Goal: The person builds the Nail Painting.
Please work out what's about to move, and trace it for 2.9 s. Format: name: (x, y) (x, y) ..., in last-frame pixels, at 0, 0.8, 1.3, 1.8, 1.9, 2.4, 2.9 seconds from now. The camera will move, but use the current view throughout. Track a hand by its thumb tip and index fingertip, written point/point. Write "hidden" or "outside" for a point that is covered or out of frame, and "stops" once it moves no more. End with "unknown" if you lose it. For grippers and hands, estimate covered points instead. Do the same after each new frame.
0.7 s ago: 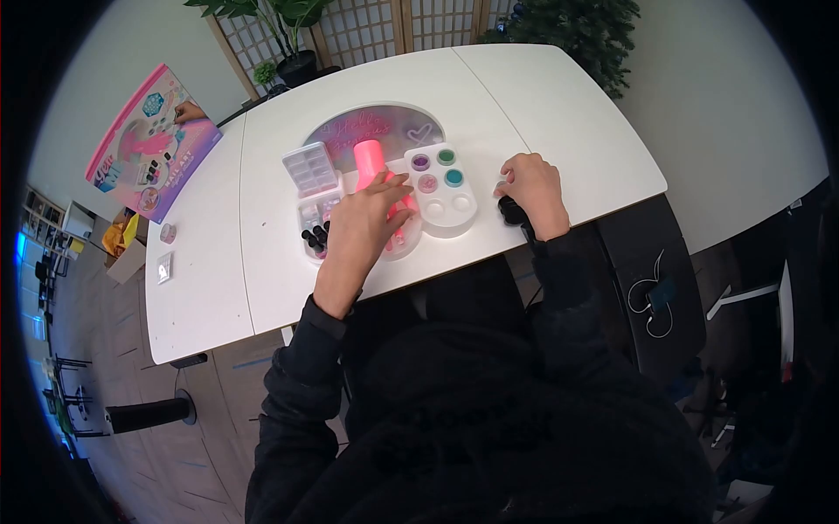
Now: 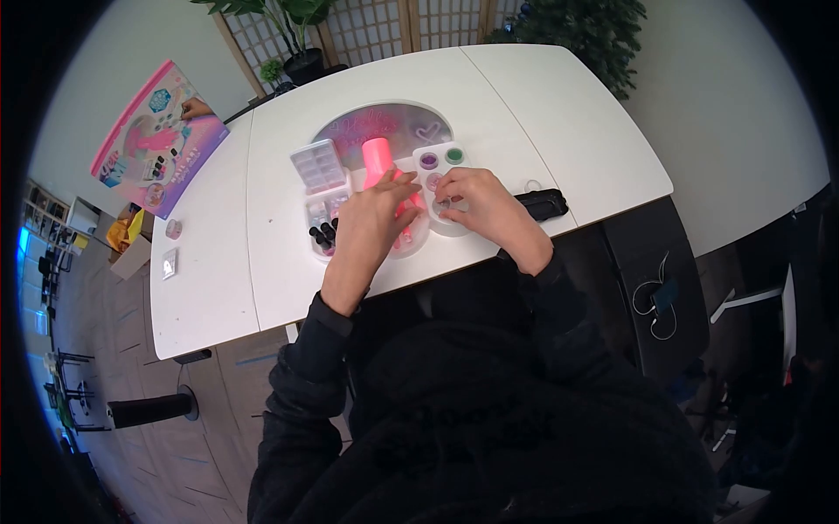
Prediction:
small jar of white glitter: (532, 186) (532, 186) (532, 186) (524, 177) (523, 175) (515, 167) (469, 200)
right hand: (445, 209)/(439, 195) (446, 207)/(444, 195) (447, 206)/(447, 197) (500, 173)/(510, 168) (527, 182)/(542, 176) (511, 169)/(516, 150) (466, 205)/(464, 181)

